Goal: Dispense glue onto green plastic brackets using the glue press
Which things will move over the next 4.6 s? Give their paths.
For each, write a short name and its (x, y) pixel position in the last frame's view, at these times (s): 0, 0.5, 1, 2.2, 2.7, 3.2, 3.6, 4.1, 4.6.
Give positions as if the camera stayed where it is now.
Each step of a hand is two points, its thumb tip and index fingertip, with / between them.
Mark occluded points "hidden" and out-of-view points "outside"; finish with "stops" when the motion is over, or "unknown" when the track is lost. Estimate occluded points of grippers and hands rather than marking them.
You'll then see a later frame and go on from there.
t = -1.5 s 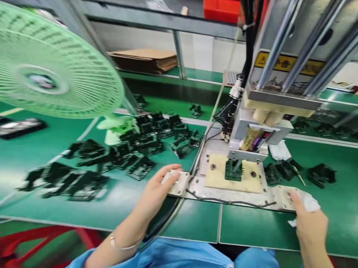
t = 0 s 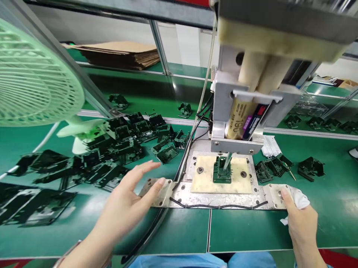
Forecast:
green plastic bracket: (222, 170) (223, 173) (209, 215) hidden hidden hidden hidden hidden hidden
green plastic bracket: hidden hidden hidden hidden hidden (183, 151) (222, 175) (223, 171) (223, 171)
white wiping cloth: (298, 198) (298, 200) (313, 223) hidden hidden (307, 214) (305, 213) (299, 201) (299, 199)
left hand: (167, 177)/(162, 166) (229, 178)/(226, 164) (210, 239)/(208, 196) unknown
right hand: (281, 190)/(284, 195) (281, 190)/(285, 193) (291, 206)/(294, 209) unknown

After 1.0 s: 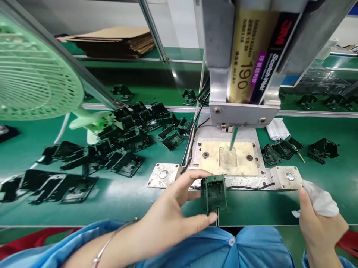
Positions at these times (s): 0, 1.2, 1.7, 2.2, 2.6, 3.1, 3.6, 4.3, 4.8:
green plastic bracket: hidden hidden hidden (184, 136) (226, 158) (227, 155) stops
white wiping cloth: (320, 201) hidden hidden (313, 193) (312, 192) (306, 181) (307, 179) stops

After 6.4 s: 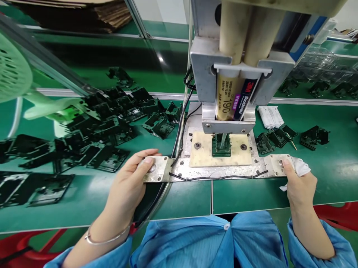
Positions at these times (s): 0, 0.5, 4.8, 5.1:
green plastic bracket: (173, 112) (173, 112) (162, 118) (197, 160)
white wiping cloth: (300, 167) (300, 167) hidden (301, 182)
left hand: (158, 156)/(157, 151) (156, 156)/(158, 151) (165, 104)/(159, 98) (210, 159)/(202, 157)

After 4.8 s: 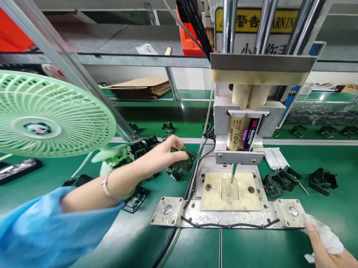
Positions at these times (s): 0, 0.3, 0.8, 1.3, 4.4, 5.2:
green plastic bracket: (183, 160) (210, 202) (209, 213) (229, 203) (231, 187) (231, 187)
white wiping cloth: hidden (327, 237) (325, 237) (325, 237) (316, 216) (317, 216)
left hand: (191, 153)/(186, 147) (222, 201)/(214, 199) (220, 205)/(204, 213) (245, 202)/(225, 182) (175, 196)/(173, 192) (175, 195)/(173, 191)

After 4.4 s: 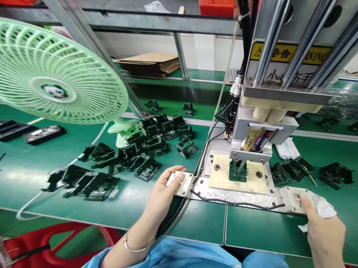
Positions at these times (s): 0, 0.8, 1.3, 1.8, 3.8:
green plastic bracket: (238, 170) (238, 170) (238, 170) (238, 170) (235, 249)
white wiping cloth: (321, 206) (321, 206) (321, 206) (322, 206) outside
left hand: (185, 171)/(182, 168) (185, 170)/(182, 167) (186, 170)/(182, 167) (185, 171)/(182, 168) outside/(239, 237)
right hand: (298, 193)/(306, 205) (298, 192)/(304, 197) (298, 192)/(305, 198) (298, 193)/(306, 198) outside

